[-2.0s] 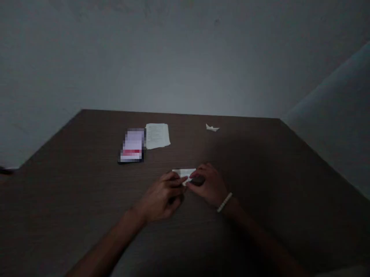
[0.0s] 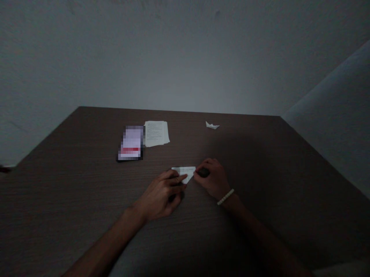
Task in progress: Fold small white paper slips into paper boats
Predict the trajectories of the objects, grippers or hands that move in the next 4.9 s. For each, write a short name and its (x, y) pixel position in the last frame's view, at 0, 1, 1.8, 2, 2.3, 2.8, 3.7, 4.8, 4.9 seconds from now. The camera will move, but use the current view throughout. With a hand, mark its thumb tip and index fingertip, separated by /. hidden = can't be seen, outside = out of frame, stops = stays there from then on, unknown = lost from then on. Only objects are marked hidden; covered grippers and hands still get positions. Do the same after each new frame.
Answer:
left hand: (180, 195)/(189, 190) (176, 193)/(185, 192) (174, 189)/(182, 188) (174, 189)/(181, 189) (174, 190)/(182, 189) (181, 191)/(185, 185) (182, 181)/(181, 170) (179, 175)/(180, 173) (179, 174)/(180, 174)
right hand: (196, 173)/(196, 173) (198, 194)/(187, 190) (196, 192)/(185, 186) (200, 191)/(189, 185) (206, 188)/(196, 185) (195, 177)/(194, 173) (184, 178)/(185, 169) (183, 174)/(182, 172) (183, 174)/(183, 172)

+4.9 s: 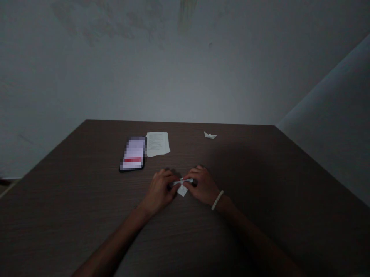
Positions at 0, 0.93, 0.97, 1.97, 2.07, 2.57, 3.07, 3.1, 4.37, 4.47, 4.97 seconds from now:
left hand: (180, 184)/(181, 183) (176, 185)/(180, 188) (176, 185)/(180, 188) (175, 193)/(183, 187) (176, 193)/(183, 187) (176, 192)/(183, 187) (176, 193)/(182, 187) (176, 193)/(182, 187) (176, 193)/(183, 187) (175, 192)/(182, 187) (176, 186)/(177, 184)
right hand: (183, 183)/(183, 182) (186, 184)/(183, 184) (186, 184)/(183, 184) (186, 180)/(188, 181) (185, 181)/(187, 181) (188, 181)/(188, 182) (193, 179)/(193, 180) (192, 179)/(193, 180) (192, 186)/(186, 185) (190, 189)/(185, 187) (184, 194)/(181, 194)

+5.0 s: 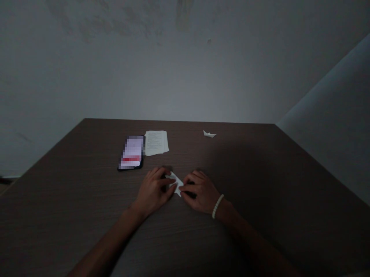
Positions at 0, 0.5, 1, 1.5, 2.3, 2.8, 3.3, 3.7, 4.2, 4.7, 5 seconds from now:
left hand: (175, 185)/(176, 183) (174, 180)/(172, 179) (173, 180)/(170, 178) (170, 178)/(168, 177) (165, 177)/(170, 175) (174, 192)/(180, 187) (174, 193)/(184, 185) (175, 193)/(180, 189) (175, 191)/(174, 193) stops
right hand: (183, 193)/(180, 193) (182, 194)/(181, 194) (182, 193)/(181, 194) (182, 193)/(182, 193) (183, 192)/(182, 192) (192, 177)/(190, 177) (189, 184)/(184, 184) (189, 184)/(184, 183) (183, 181)/(186, 181) (190, 177)/(191, 178) (195, 175)/(193, 176)

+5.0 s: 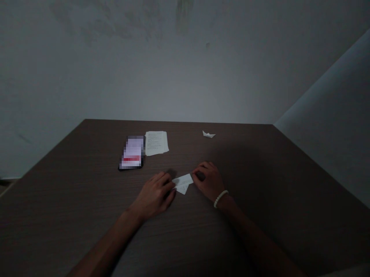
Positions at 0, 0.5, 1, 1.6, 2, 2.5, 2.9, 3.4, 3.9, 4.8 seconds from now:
left hand: (175, 190)/(174, 191) (173, 187)/(174, 184) (171, 186)/(173, 185) (172, 189)/(181, 185) (171, 189)/(179, 184) (168, 191)/(167, 194) (168, 191)/(167, 194) (169, 192)/(167, 194) (174, 188)/(171, 187) (175, 186)/(174, 182)
right hand: (194, 174)/(193, 175) (184, 185)/(187, 181) (182, 190)/(184, 182) (181, 191)/(184, 183) (181, 191)/(184, 184) (182, 191)/(184, 184) (183, 189)/(183, 185) (192, 180)/(194, 183) (186, 187)/(190, 182) (194, 180)/(192, 182)

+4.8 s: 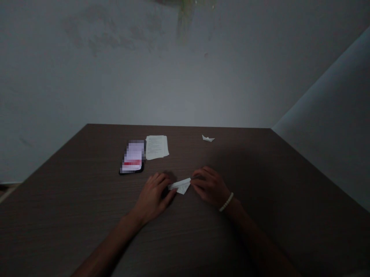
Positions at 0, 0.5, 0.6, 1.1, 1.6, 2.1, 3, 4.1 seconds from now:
left hand: (175, 190)/(175, 186) (175, 186)/(175, 177) (176, 186)/(176, 177) (174, 186)/(175, 179) (172, 189)/(177, 185) (171, 190)/(176, 188) (173, 194)/(171, 197) (176, 190)/(176, 194)
right hand: (194, 184)/(192, 186) (195, 184)/(190, 183) (195, 184)/(190, 184) (191, 187)/(189, 175) (189, 187)/(186, 189) (188, 190)/(186, 192) (188, 191)/(189, 191) (189, 185)/(191, 187)

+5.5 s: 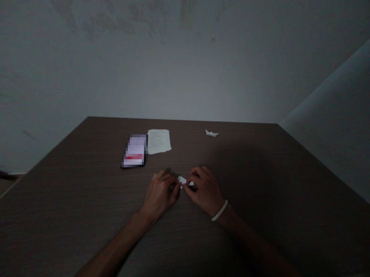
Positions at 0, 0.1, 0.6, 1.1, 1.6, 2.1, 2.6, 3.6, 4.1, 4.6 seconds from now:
right hand: (185, 184)/(187, 185) (184, 184)/(186, 185) (191, 182)/(191, 185) (193, 182)/(191, 181) (188, 187)/(187, 187) (186, 185)/(188, 186) (187, 186)/(188, 184) (188, 183)/(190, 184) stops

